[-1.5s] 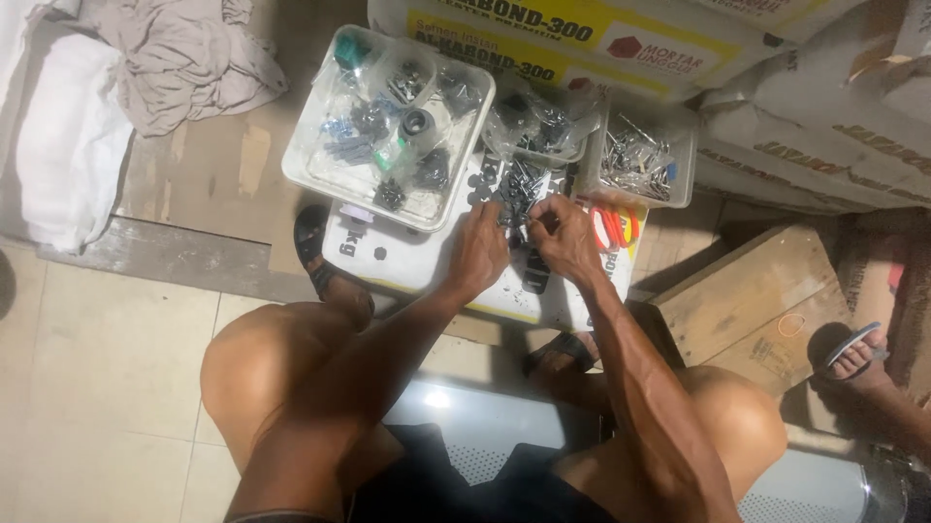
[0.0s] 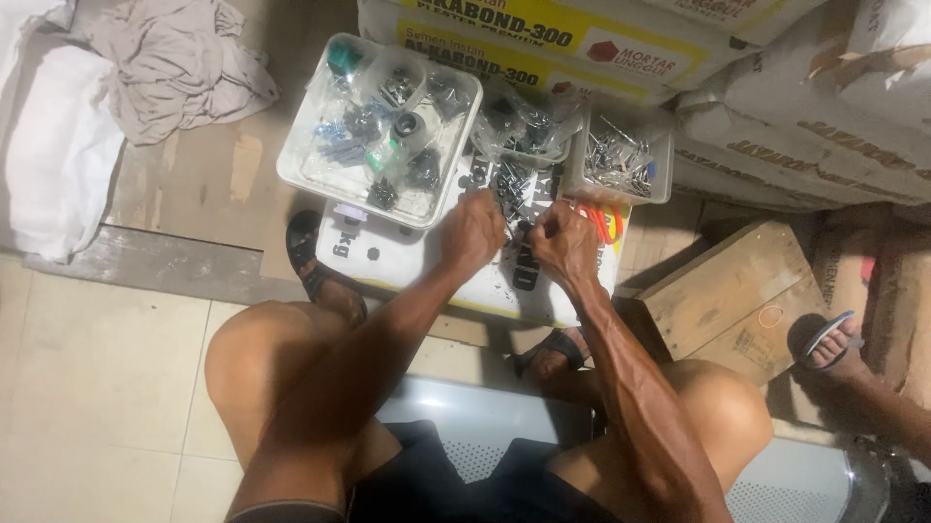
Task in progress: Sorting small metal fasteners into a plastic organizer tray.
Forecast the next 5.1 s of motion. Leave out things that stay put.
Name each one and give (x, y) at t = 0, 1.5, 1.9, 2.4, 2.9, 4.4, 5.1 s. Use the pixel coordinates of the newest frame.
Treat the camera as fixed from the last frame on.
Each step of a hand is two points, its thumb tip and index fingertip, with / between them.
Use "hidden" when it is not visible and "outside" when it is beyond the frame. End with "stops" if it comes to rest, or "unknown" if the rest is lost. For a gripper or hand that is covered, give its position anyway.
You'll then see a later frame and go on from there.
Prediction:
small metal rivet: hidden hidden (504, 219) (507, 213) (523, 210) hidden hidden
left hand: (497, 217)/(494, 227) (492, 226)/(489, 218) (498, 216)/(503, 216) (501, 208)/(499, 223) (518, 205)/(516, 223) (473, 232)/(471, 229) (472, 244)/(466, 239)
right hand: (536, 231)/(538, 229) (506, 242)/(507, 237) (507, 229)/(509, 221) (509, 224)/(510, 216) (529, 218)/(530, 212) (505, 232)/(510, 223) (542, 218)/(552, 214)

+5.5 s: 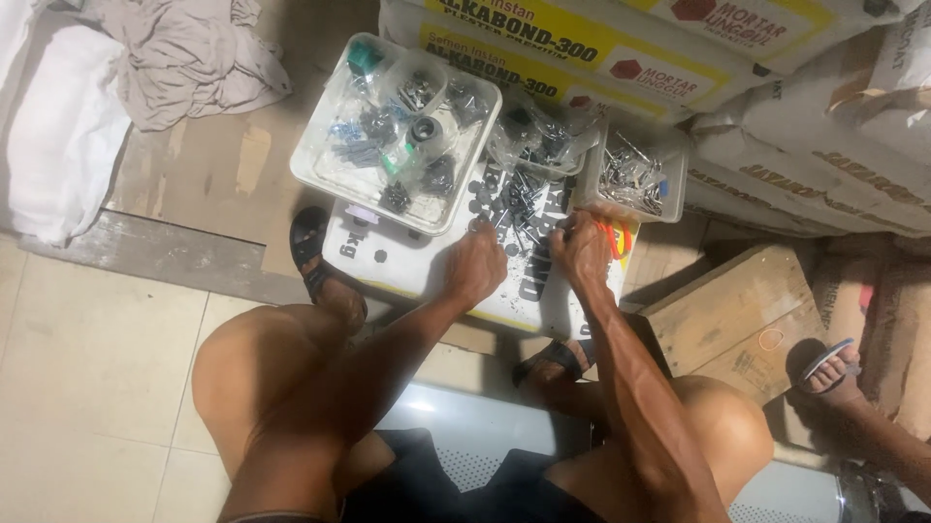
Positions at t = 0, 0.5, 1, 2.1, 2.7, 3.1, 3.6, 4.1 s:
left hand: (496, 249)/(490, 242) (531, 228)/(533, 228) (522, 239)/(523, 239) (483, 236)/(483, 241) (486, 250)/(478, 241) (494, 248)/(488, 240) (496, 252)/(489, 240) (490, 246)/(487, 241)
right hand: (556, 233)/(564, 230) (564, 222)/(556, 209) (542, 236)/(539, 232) (528, 247)/(531, 240) (517, 223)/(523, 215) (526, 217)/(528, 217) (520, 211)/(524, 204) (521, 219)/(522, 214)

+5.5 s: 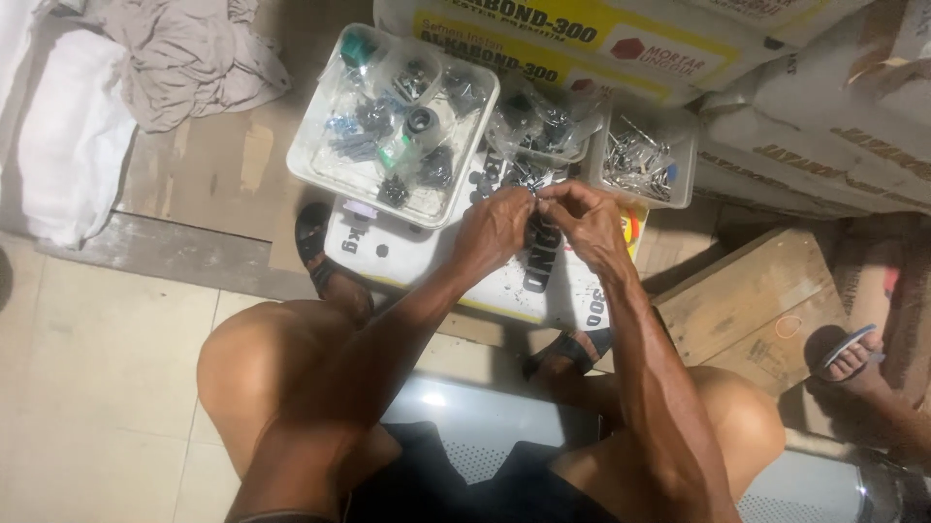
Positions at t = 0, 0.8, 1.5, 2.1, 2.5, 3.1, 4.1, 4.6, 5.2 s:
small metal rivet: hidden hidden hidden hidden hidden hidden (538, 191) (536, 219) (528, 218)
left hand: (528, 206)/(528, 215) (500, 223)/(505, 223) (498, 225)/(500, 224) (510, 216)/(515, 225) (520, 213)/(511, 209) (508, 223)/(503, 228) (506, 217)/(502, 209) (519, 217)/(517, 231) (524, 224)/(520, 233)
right hand: (542, 209)/(539, 194) (528, 222)/(532, 216) (540, 218)/(542, 217) (551, 218)/(542, 198) (542, 215)/(537, 202) (541, 232)/(543, 228) (542, 206)/(545, 196) (542, 227)/(536, 216) (533, 229)/(530, 226)

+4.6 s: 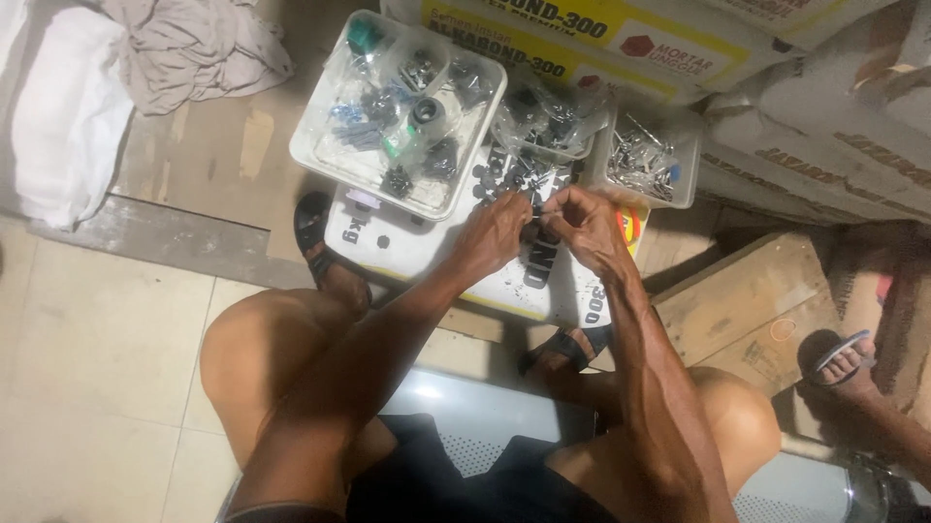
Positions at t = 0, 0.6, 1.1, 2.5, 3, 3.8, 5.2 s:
left hand: (523, 210)/(520, 224) (528, 217)/(523, 225) (523, 211)/(516, 221) (530, 213)/(543, 198) (518, 222)/(518, 232) (516, 211)/(517, 212) (504, 206)/(511, 200)
right hand: (545, 221)/(539, 209) (536, 222)/(534, 219) (530, 235)/(531, 225) (551, 203)/(550, 194) (548, 222)/(541, 211) (533, 237)/(535, 229) (543, 191)/(540, 188)

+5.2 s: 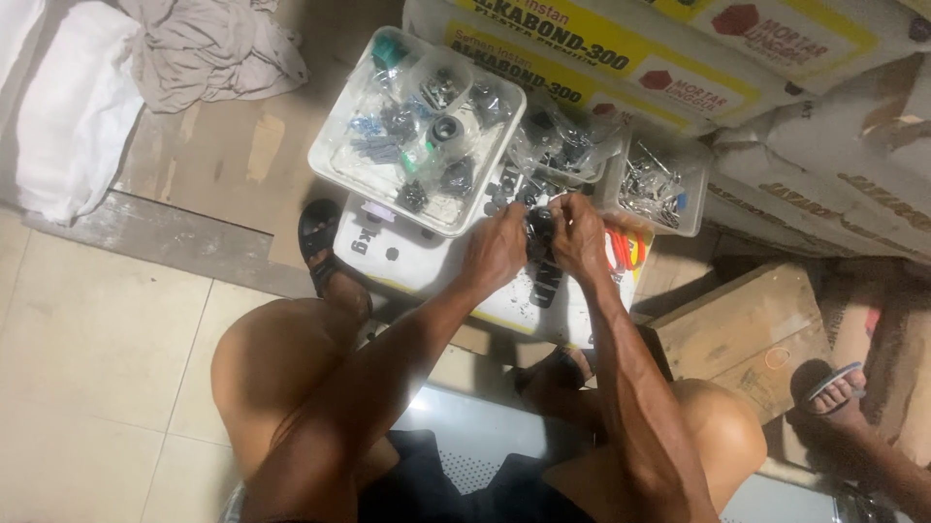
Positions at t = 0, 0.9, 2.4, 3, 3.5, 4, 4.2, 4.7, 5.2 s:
small metal rivet: hidden hidden hidden hidden hidden hidden hidden (565, 223) (626, 208)
left hand: (518, 227)/(524, 221) (543, 236)/(546, 231) (544, 234)/(543, 245) (541, 230)/(538, 229) (518, 224)/(519, 221) (522, 247)/(515, 242) (517, 236)/(517, 228) (549, 242)/(549, 245) (575, 202)/(575, 221)
right hand: (554, 213)/(552, 210) (564, 225)/(561, 214) (559, 240)/(558, 228) (556, 247)/(558, 249) (553, 234)/(559, 236) (530, 211)/(532, 205) (530, 212)/(528, 206) (574, 232)/(572, 216) (636, 212)/(637, 205)

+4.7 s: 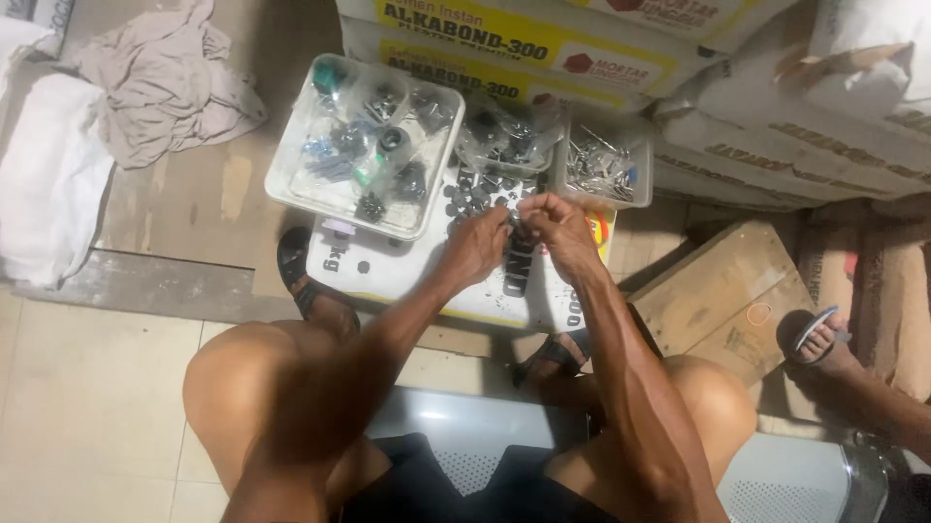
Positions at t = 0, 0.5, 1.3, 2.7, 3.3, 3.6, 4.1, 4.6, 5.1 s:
small metal rivet: (516, 214) (555, 187) (513, 190) hidden hidden hidden hidden hidden hidden
small metal rivet: hidden hidden hidden hidden (513, 193) (508, 214) (511, 203) (501, 231) hidden
left hand: (505, 234)/(507, 238) (515, 191)/(517, 209) (512, 195)/(499, 196) (479, 234)/(472, 239) (479, 206)/(485, 214) (492, 218)/(496, 227) (508, 202)/(508, 202) (486, 220)/(483, 224) (489, 224)/(482, 215)
right hand: (525, 220)/(522, 206) (564, 190)/(565, 183) (518, 191)/(517, 184) (501, 200)/(501, 197) (519, 203)/(514, 186) (513, 230)/(508, 215) (511, 214)/(513, 199) (502, 245)/(500, 239) (505, 219)/(506, 217)

